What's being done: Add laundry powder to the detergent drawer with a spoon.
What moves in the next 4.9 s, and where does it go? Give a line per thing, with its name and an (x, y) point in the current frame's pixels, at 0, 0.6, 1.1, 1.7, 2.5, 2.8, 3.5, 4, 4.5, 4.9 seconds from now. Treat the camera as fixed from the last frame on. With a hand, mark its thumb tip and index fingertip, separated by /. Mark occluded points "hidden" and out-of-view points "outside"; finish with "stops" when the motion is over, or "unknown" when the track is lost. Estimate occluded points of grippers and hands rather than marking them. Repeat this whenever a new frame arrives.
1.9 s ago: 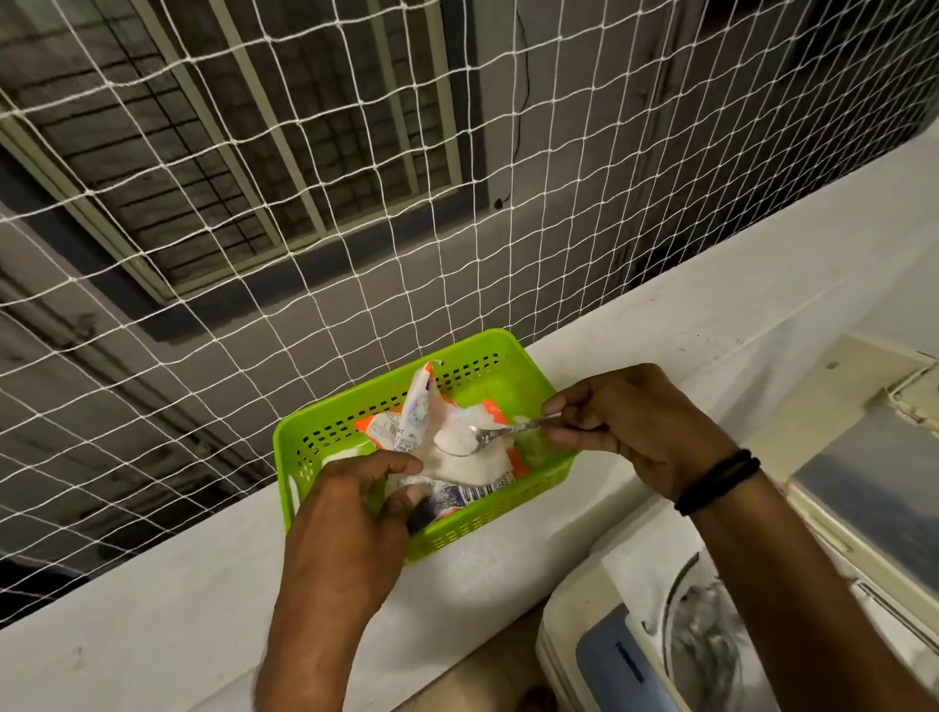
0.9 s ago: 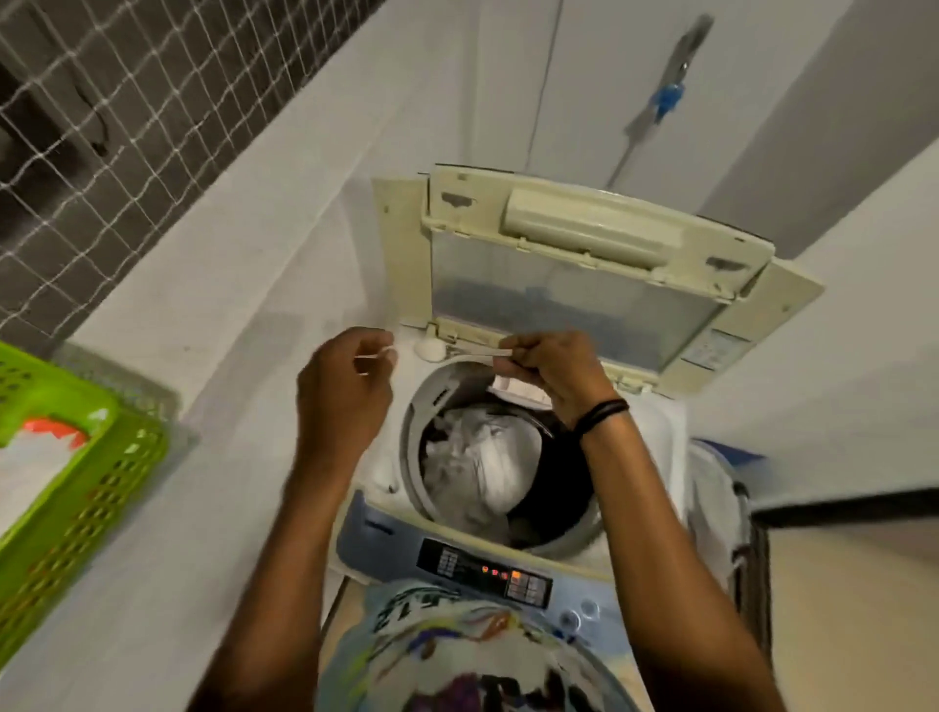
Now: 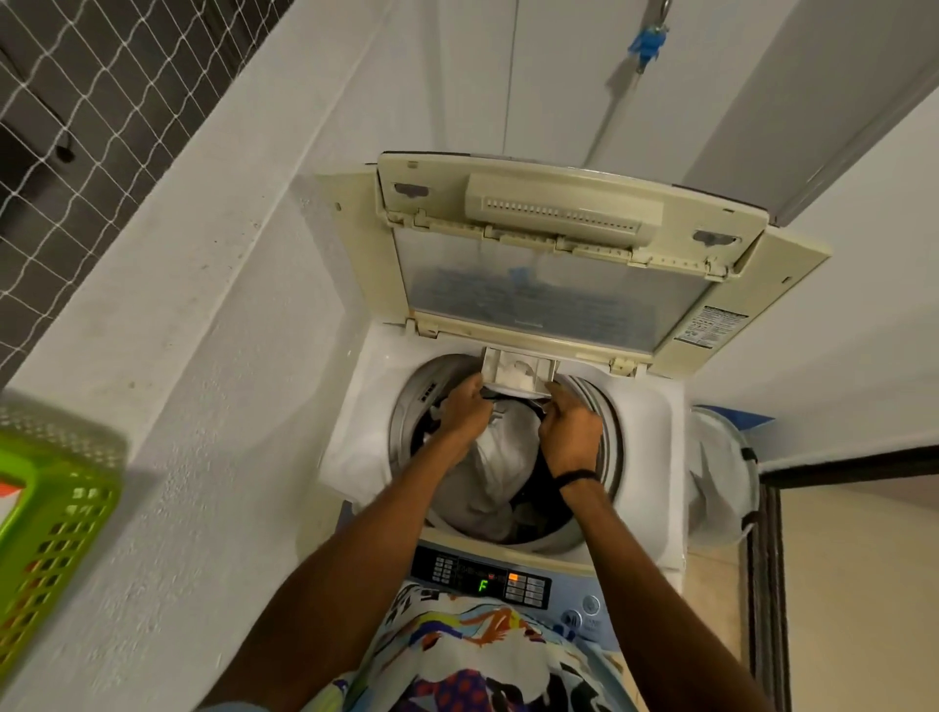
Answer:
metal spoon: (537, 383) (373, 343) outside outside outside outside (147, 409) (522, 369) (534, 387) (533, 386)
left hand: (483, 406)/(492, 381) (292, 355)/(277, 326) outside outside outside outside outside (388, 375)/(393, 354) (493, 426)/(482, 381) (489, 423)/(483, 377)
right hand: (555, 406)/(548, 383) (423, 362)/(417, 348) outside outside outside outside (260, 369)/(231, 375) (556, 384)/(551, 374) (552, 412)/(542, 393) (548, 408)/(543, 387)

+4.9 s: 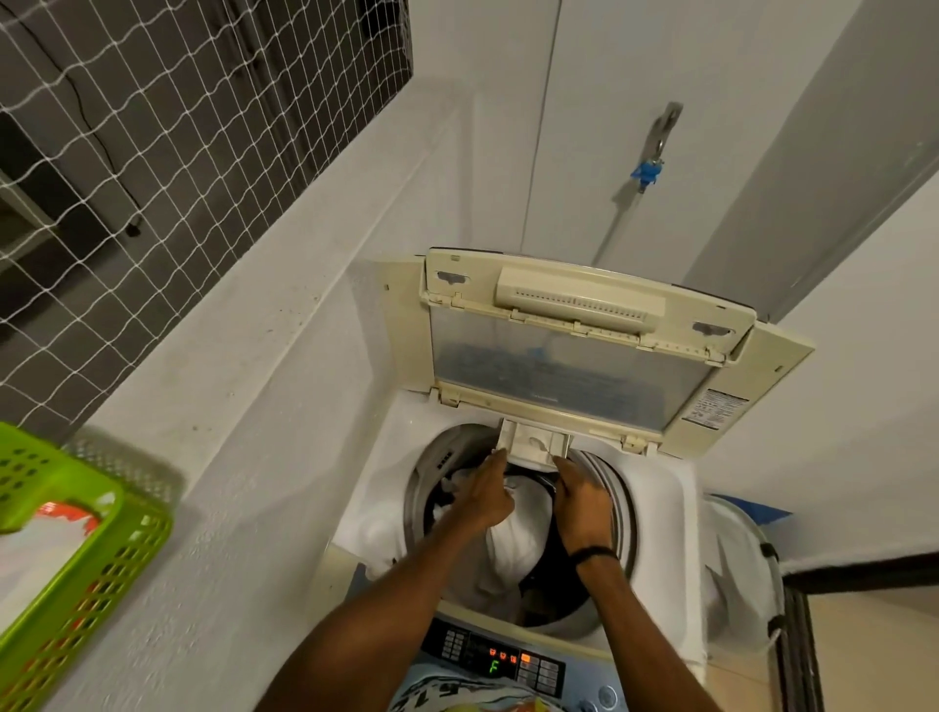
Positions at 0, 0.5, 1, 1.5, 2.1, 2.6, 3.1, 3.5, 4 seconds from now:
metal spoon: (549, 457) (478, 415) (85, 510) (26, 541) (16, 624) (15, 571) (178, 460) (508, 425) (559, 451)
left hand: (505, 492)/(500, 446) (424, 435)/(409, 395) outside outside outside outside outside (400, 439)/(397, 419) (490, 447)/(498, 461)
right hand: (563, 479)/(558, 458) (517, 440)/(511, 434) (158, 471)/(141, 473) (32, 483)/(45, 480) (14, 583)/(41, 564) (85, 502)/(73, 511) (271, 439)/(242, 437) (550, 451)/(539, 439) (579, 471)/(568, 455)

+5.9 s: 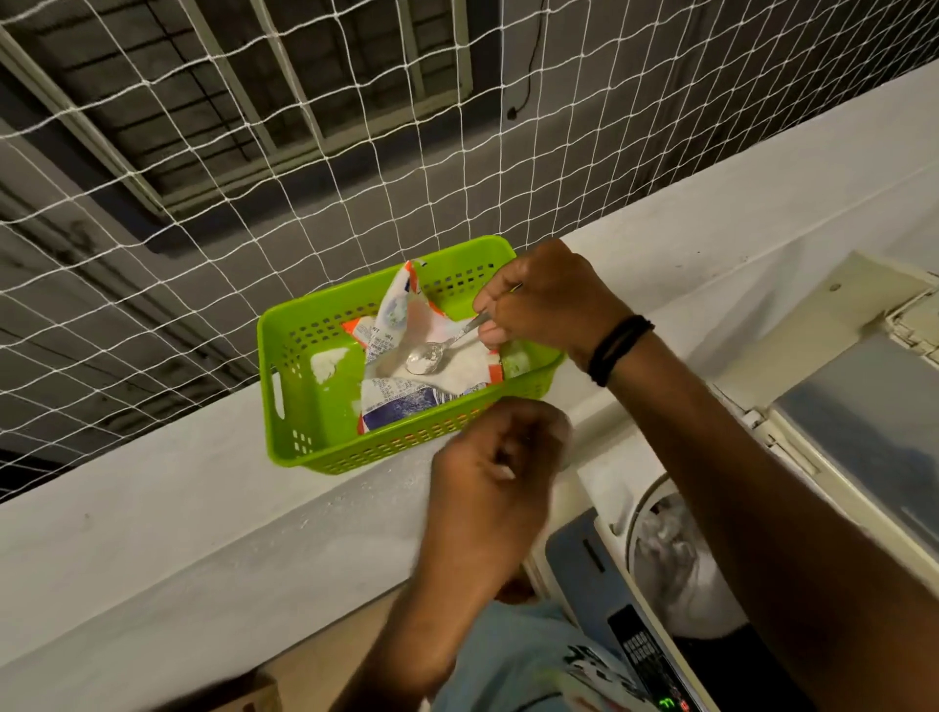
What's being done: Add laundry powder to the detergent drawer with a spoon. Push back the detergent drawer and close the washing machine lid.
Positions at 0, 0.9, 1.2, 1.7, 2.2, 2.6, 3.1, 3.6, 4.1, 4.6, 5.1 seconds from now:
metal spoon: (452, 341) (458, 370) (480, 365) (480, 365) hidden hidden hidden hidden hidden hidden hidden
left hand: (556, 427)/(569, 426) (366, 356)/(361, 352) (399, 327)/(402, 321) (778, 418)/(774, 396) (818, 548)/(807, 549) (826, 539)/(837, 551) (840, 531)/(831, 530) (837, 530)/(838, 534) (841, 528)/(821, 525) (845, 523)/(829, 529) (844, 527)/(821, 529)
right hand: (499, 315)/(490, 320) (495, 317)/(496, 314) (577, 313)/(561, 311) (787, 492)/(777, 488) (828, 572)/(816, 587) (845, 562)/(841, 567) (853, 554)/(847, 555) (860, 562)/(845, 561) (851, 558)/(847, 553) (853, 550)/(839, 548) (859, 552)/(842, 549)

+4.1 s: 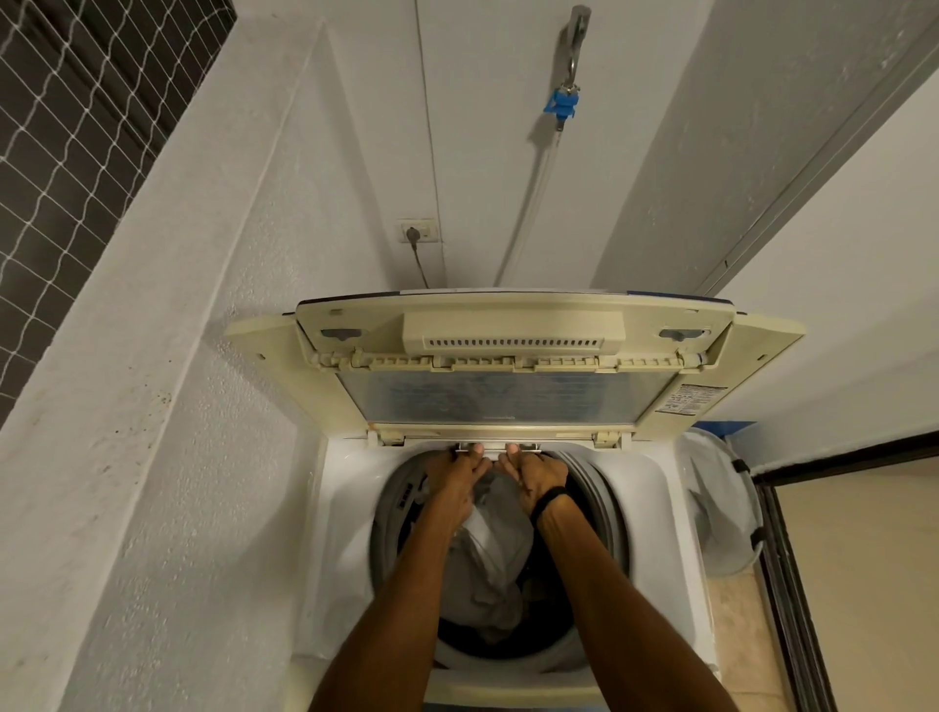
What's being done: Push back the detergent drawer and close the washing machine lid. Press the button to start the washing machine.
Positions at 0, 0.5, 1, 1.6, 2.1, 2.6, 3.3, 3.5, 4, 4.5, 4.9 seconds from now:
white detergent drawer: (496, 448) (494, 448) (495, 447) (496, 449) (494, 449) (496, 470) (499, 523) (499, 523) hidden hidden hidden
folding washing machine lid: (512, 370) (512, 370) (512, 370) (512, 370) (512, 370) (512, 370) (514, 407) (508, 472) (506, 578) (506, 555) (504, 559)
left hand: (484, 449)/(480, 451) (482, 446)/(483, 452) (485, 447)/(482, 454) (486, 447)/(487, 456) (485, 448)/(483, 452) (470, 421)/(471, 432) (491, 365)/(437, 346) (505, 507)/(431, 475) outside/(447, 710) (473, 683)/(454, 683) (460, 680)/(450, 677)
right hand: (508, 456)/(505, 453) (504, 451)/(499, 456) (507, 449)/(500, 455) (506, 451)/(502, 460) (507, 451)/(508, 465) (483, 454)/(493, 448) (522, 358)/(578, 391) (525, 502)/(573, 486) (527, 707)/(539, 695) (537, 680)/(528, 665) (538, 675)/(529, 665)

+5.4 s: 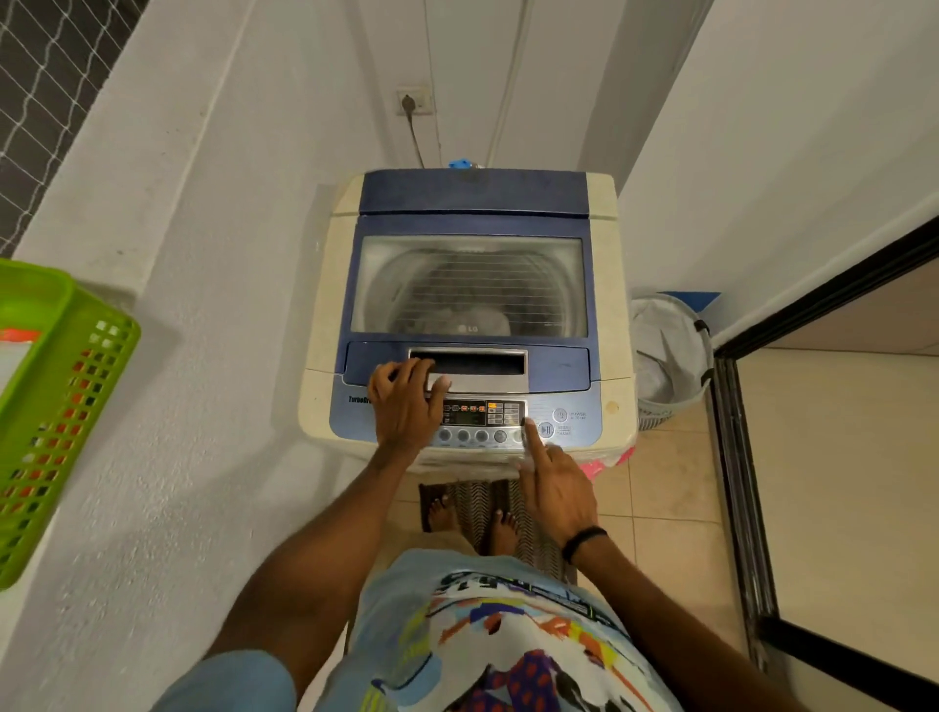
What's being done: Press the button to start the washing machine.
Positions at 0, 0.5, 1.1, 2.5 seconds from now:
left hand: (447, 383)/(425, 366) (470, 459)/(423, 379) stops
right hand: (524, 469)/(534, 420) (514, 493)/(528, 435) (516, 452)/(521, 424) (537, 468)/(544, 424)

